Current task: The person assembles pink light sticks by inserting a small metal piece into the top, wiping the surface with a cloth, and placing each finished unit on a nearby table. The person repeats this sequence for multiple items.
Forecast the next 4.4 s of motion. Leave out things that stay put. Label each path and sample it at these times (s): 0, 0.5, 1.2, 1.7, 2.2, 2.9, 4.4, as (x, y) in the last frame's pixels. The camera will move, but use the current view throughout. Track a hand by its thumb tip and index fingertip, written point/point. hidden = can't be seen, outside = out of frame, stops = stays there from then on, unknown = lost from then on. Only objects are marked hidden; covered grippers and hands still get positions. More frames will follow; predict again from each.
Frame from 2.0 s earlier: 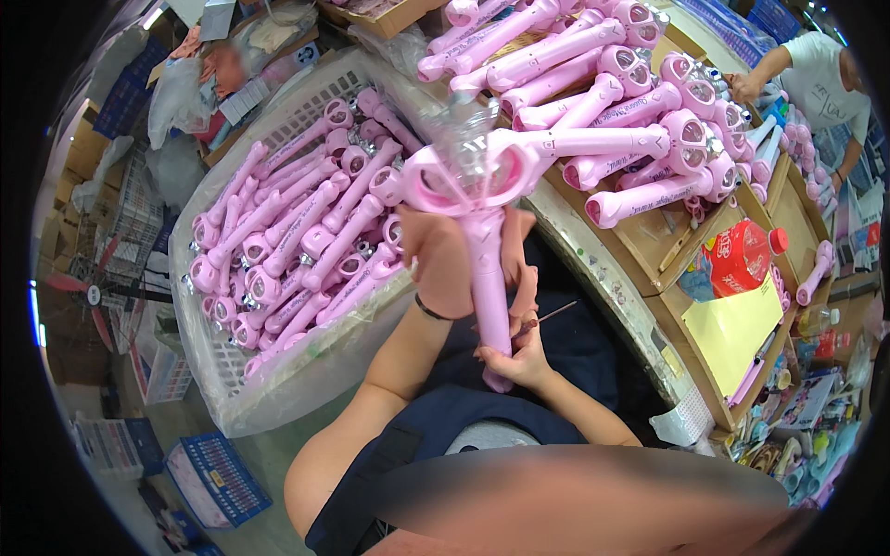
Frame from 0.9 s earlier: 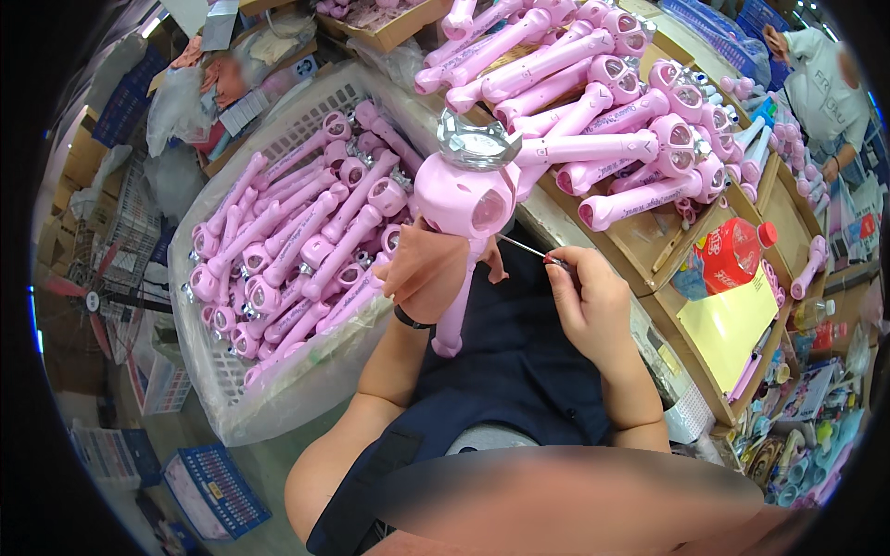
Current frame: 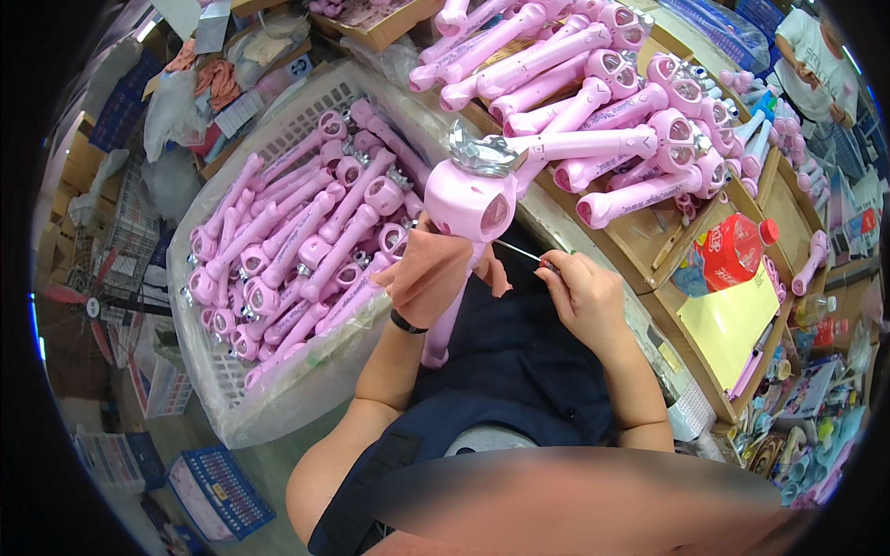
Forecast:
pink light stick with silver crown: (460, 243) (448, 229) (469, 243) (478, 232) (470, 247) (448, 258) (462, 248)
salmon wiping cloth: (430, 274) (416, 245) (429, 250) (463, 262) (441, 261) (411, 254) (486, 253)
thin metal pick: (521, 253) (528, 297) (537, 340) (533, 331) hidden hidden hidden
left hand: (470, 246)/(477, 213) (432, 211)/(474, 180) (457, 223)/(515, 225) (501, 252)/(511, 263) (440, 215)/(505, 236) (362, 218)/(470, 201) (397, 192)/(471, 190)
right hand: (539, 272)/(546, 261) (481, 350)/(512, 316) (480, 350)/(509, 330) (482, 345)/(511, 325) (483, 357)/(510, 335) (500, 358)/(513, 341) (509, 285)/(539, 225)

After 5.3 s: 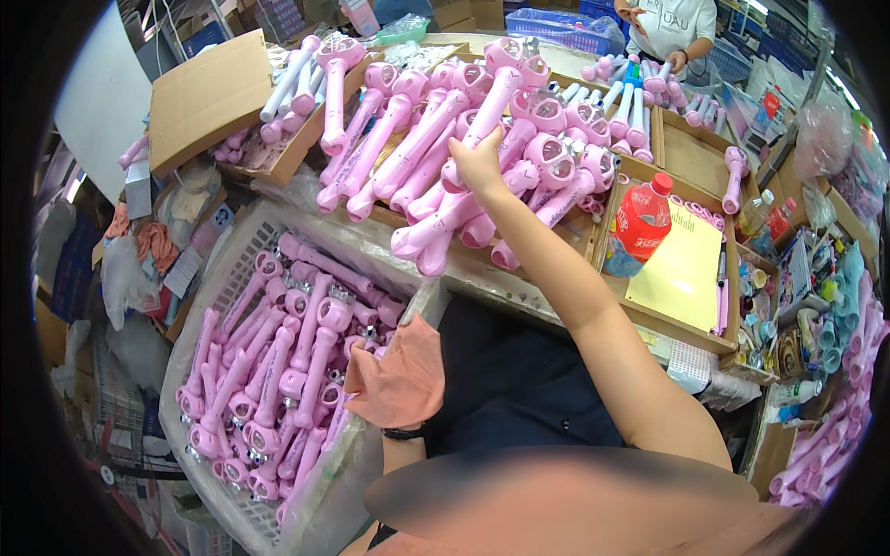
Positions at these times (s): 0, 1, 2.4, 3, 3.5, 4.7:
salmon wiping cloth: (398, 375) (569, 266) (575, 248) stops
plastic bottle with red label: (638, 225) (638, 225) (646, 208) (640, 191) stops
yellow label sheet: (679, 268) (679, 268) (783, 257) (643, 315) (549, 368) (599, 327)
left hand: (377, 358)/(383, 342) (470, 338)/(499, 335) (648, 237)/(629, 181) (605, 283)/(612, 257) (516, 359)/(519, 335) (589, 270)/(581, 275)
right hand: (449, 142)/(494, 122) (592, 248)/(590, 232) (828, 266)/(835, 253) (679, 284)/(681, 265) (545, 352)/(547, 336) (616, 288)/(609, 270)

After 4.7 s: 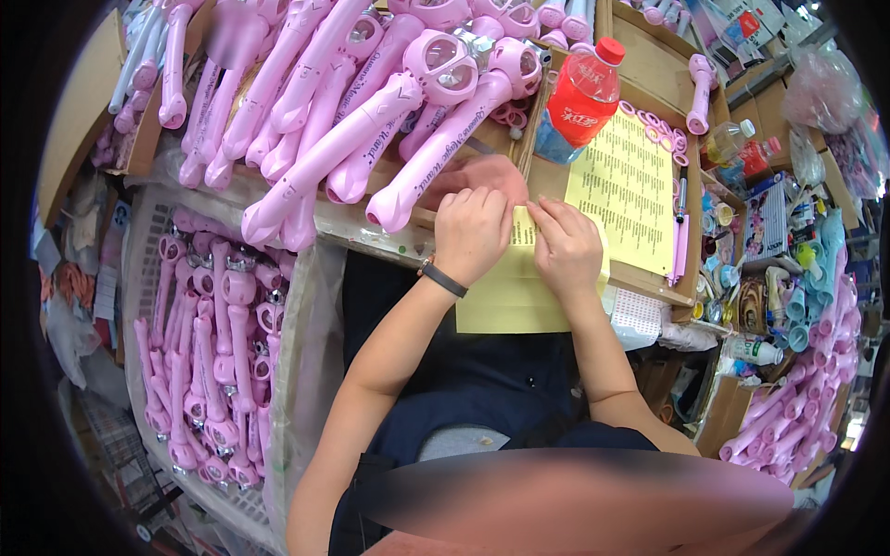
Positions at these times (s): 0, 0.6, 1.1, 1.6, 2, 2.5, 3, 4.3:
pink light stick with silver crown: (355, 132) (355, 132) (355, 132) (355, 132) (355, 132) (385, 186) (331, 329) (345, 329)
yellow label sheet: (523, 278) (522, 277) (526, 277) (390, 376) (334, 444) (308, 442) (318, 460) (331, 454)
left hand: (507, 206)/(496, 213) (510, 206)/(498, 212) (530, 209)/(517, 212) (365, 276)/(353, 299) (237, 396)/(274, 394) (289, 310)/(323, 296) (311, 378)/(300, 314) (332, 380)/(288, 329)
right hand: (544, 226)/(535, 205) (551, 230)/(533, 208) (638, 233)/(675, 208) (561, 164)/(626, 118) (336, 117)/(370, 55) (390, 226)/(393, 97) (428, 320)/(417, 286) (425, 296)/(428, 288)

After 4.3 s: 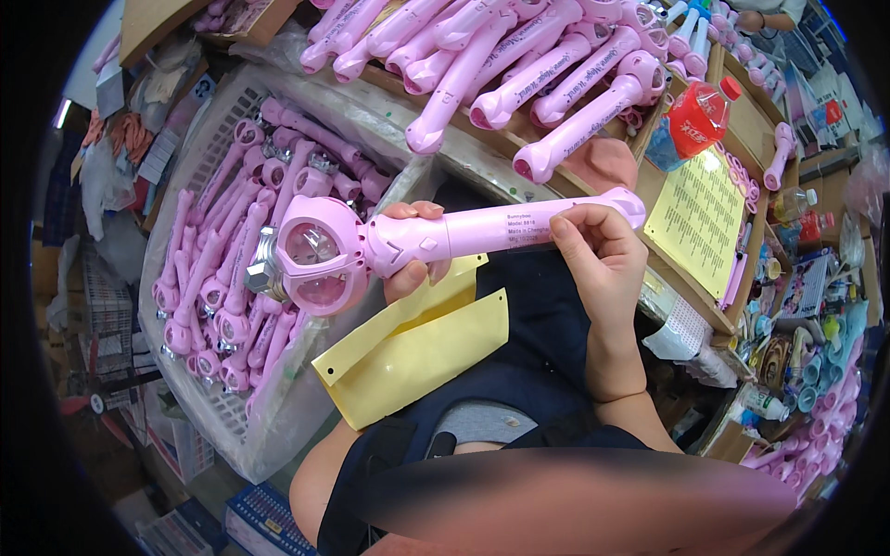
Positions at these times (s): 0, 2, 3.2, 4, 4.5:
pink light stick with silver crown: (452, 236) (440, 241) (766, 127) stops
yellow label sheet: (413, 347) (397, 345) (504, 272) (593, 257) (595, 260)
left hand: (419, 283)/(405, 210) (419, 248)/(424, 192) (460, 152)/(455, 145) (570, 191)/(565, 189) (576, 207)/(578, 200)
right hand: (554, 222)/(556, 218) (521, 294)/(529, 251) (761, 144)/(761, 142) (616, 211)/(615, 195) (608, 216)/(608, 194)

